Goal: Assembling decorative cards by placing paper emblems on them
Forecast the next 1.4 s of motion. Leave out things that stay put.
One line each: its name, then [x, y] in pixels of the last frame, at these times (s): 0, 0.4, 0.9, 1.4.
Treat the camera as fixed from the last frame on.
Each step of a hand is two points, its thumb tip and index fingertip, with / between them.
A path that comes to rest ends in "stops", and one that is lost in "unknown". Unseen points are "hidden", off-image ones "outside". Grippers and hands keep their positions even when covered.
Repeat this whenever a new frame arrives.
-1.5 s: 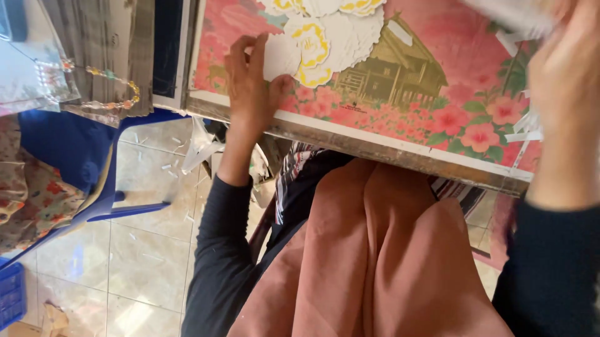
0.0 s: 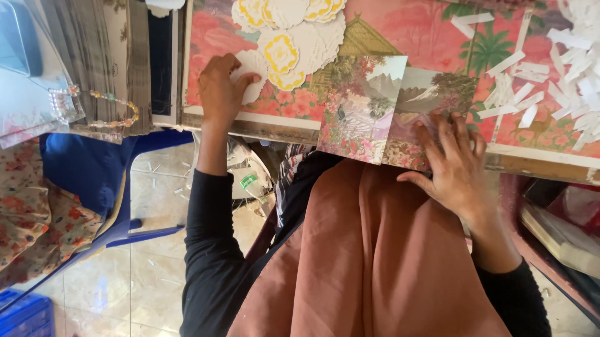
white scalloped paper emblem: [248, 75] [247, 73] [405, 124] [414, 121]
left hand: [258, 75]/[237, 71] [243, 58]/[240, 58] [404, 121]/[401, 108] [415, 123]/[415, 112]
right hand: [396, 180]/[419, 124] [404, 174]/[431, 120] [417, 126]/[427, 111] [431, 106]/[429, 102]

